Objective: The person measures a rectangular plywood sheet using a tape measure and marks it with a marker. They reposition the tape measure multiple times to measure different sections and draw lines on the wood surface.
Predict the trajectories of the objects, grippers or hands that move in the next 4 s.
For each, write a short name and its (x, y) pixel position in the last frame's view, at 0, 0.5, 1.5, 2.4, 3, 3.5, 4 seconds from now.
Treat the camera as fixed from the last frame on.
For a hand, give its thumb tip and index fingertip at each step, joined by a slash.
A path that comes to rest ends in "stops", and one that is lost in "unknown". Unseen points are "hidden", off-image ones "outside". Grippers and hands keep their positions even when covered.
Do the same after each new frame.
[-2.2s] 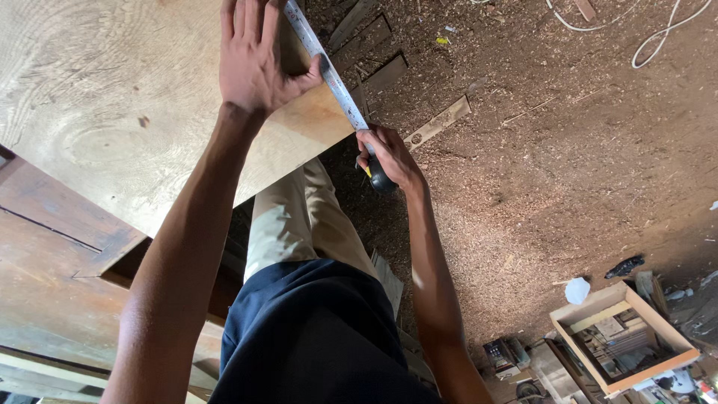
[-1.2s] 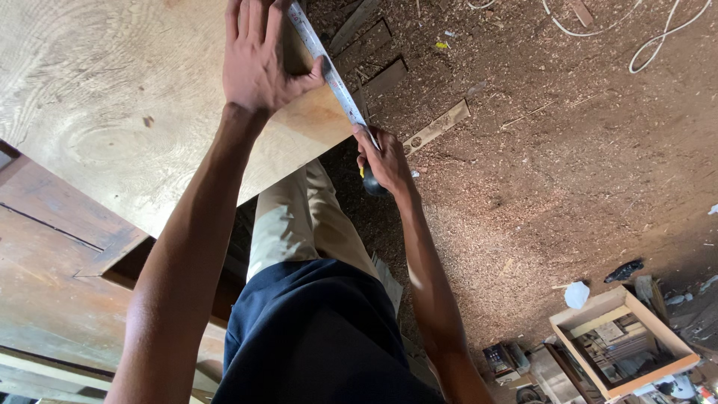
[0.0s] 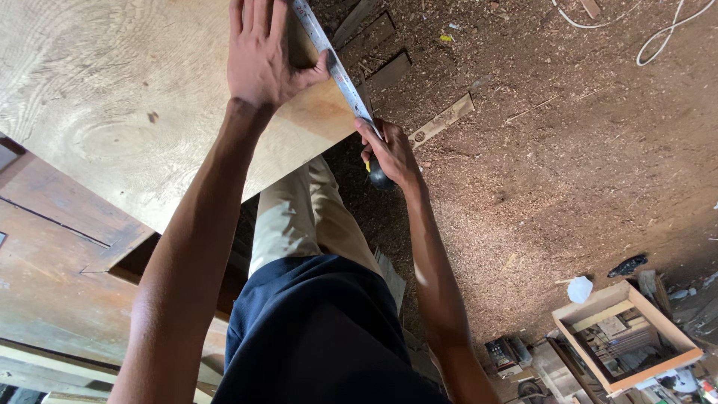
right hand: (360, 125)/(362, 139) (358, 123)/(359, 138) (378, 123)/(369, 143) (366, 128)/(366, 143) (368, 129)/(365, 148) (356, 146)/(364, 141) (368, 129)/(362, 137)

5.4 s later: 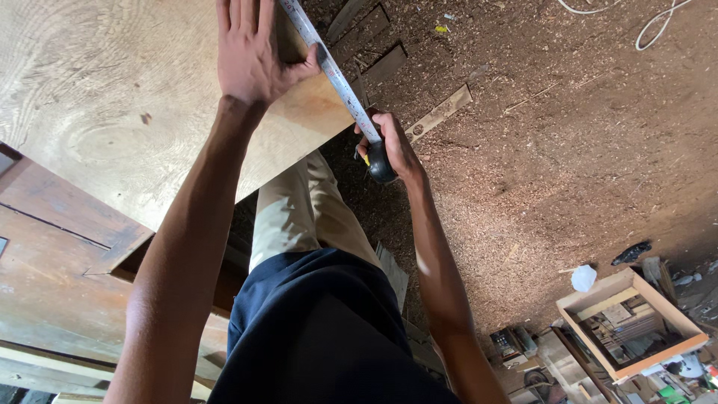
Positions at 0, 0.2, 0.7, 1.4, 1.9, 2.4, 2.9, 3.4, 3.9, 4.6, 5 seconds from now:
black and yellow tape measure: (379, 163) (379, 162) (377, 165) (371, 165) (372, 165) (372, 165) (370, 162) (366, 192) (343, 212) (319, 197) (311, 204)
left hand: (308, 51)/outside (307, 53)/outside (308, 57)/outside (311, 50)/outside (306, 51)/outside (310, 56)/outside (319, 43)/outside (251, 88)/(235, 71) (202, 209)/(213, 204) (220, 250)/(235, 245) (210, 259)/(226, 254)
right hand: (379, 115)/(360, 133) (378, 116)/(360, 133) (359, 128)/(359, 135) (359, 123)/(358, 133) (361, 123)/(359, 134) (359, 121)/(361, 137) (357, 120)/(359, 136) (340, 151)/(347, 167) (308, 196)/(321, 202) (292, 196)/(305, 197) (285, 200)/(297, 201)

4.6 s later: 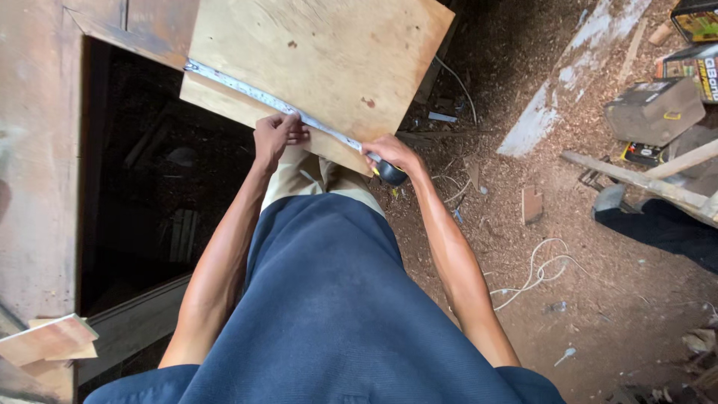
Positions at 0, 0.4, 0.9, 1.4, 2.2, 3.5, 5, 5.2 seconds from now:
black and yellow tape measure: (387, 171) (384, 168) (385, 165) (383, 163) (368, 177) (380, 180) (341, 158) (336, 158)
rectangular plywood sheet: (314, 56) (314, 56) (314, 56) (314, 56) (314, 56) (314, 56) (354, 14) (359, 23)
left hand: (296, 115)/(301, 126) (291, 111)/(296, 123) (293, 108)/(297, 119) (269, 106)/(267, 116) (310, 117)/(317, 122) (291, 112)/(294, 118) (297, 115)/(291, 128) (294, 104)/(289, 113)
right hand: (364, 151)/(366, 161) (360, 147)/(362, 157) (362, 146)/(362, 153) (364, 137)/(364, 145) (348, 149)/(348, 161) (376, 146)/(370, 159) (342, 125)/(335, 136) (339, 124)/(332, 136)

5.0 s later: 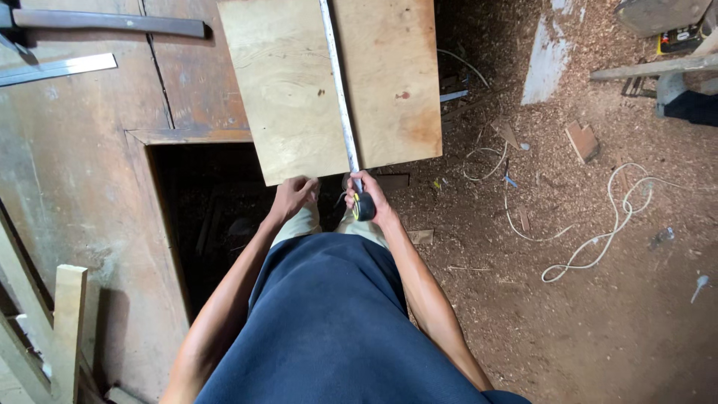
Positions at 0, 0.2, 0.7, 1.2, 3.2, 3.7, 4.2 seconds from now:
black and yellow tape measure: (362, 204) (359, 206) (344, 216) (328, 205) (371, 189) stops
left hand: (314, 181)/(313, 192) (308, 174)/(306, 182) (305, 162)/(310, 166) (301, 153)/(309, 158) (367, 44)/outside (364, 40)/(339, 31) (342, 36)/(332, 42)
right hand: (354, 176)/(351, 187) (352, 176)/(349, 187) (331, 184)/(330, 197) (309, 183)/(308, 191) (372, 164)/(364, 171) stops

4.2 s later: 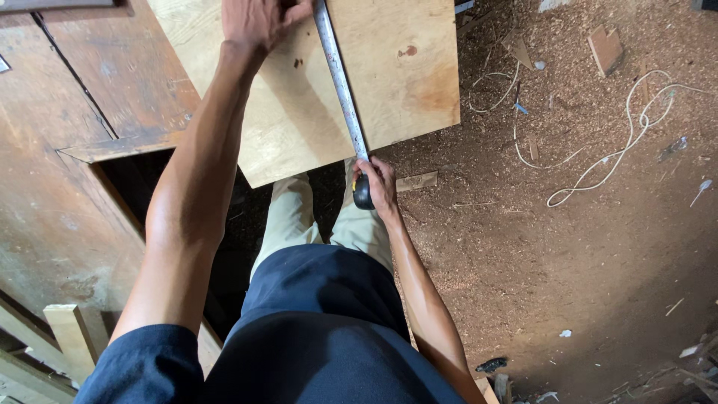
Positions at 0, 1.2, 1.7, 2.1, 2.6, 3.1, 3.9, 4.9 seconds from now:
left hand: outside/(279, 4) (319, 9)/(277, 16) (325, 5)/outside outside outside outside unknown

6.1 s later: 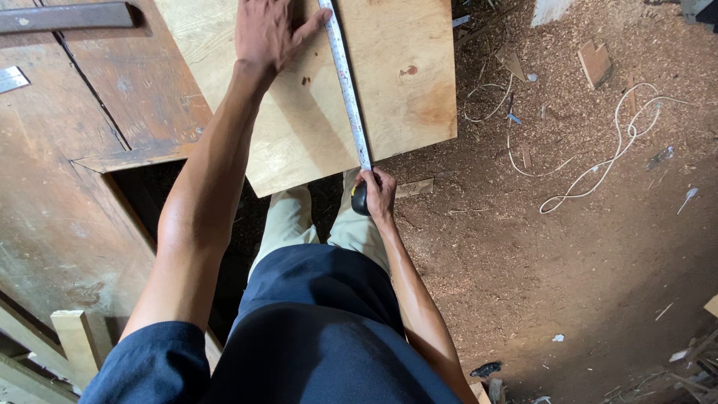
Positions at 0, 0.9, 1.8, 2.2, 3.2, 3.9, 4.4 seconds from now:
black and yellow tape measure: (360, 198) (364, 193) (364, 191) (363, 194) (312, 234) (342, 232) (345, 226)
left hand: (326, 20)/outside (330, 39)/outside (333, 45)/(290, 4) (288, 4)/outside (235, 211)/(237, 198) (274, 226)/(275, 214) (275, 230)/(277, 213)
right hand: (365, 170)/(358, 178) (370, 166)/(365, 173) (371, 164)/(366, 170) (368, 168)/(362, 179) (290, 211)/(294, 218) (313, 212)/(320, 211) (311, 211)/(317, 208)

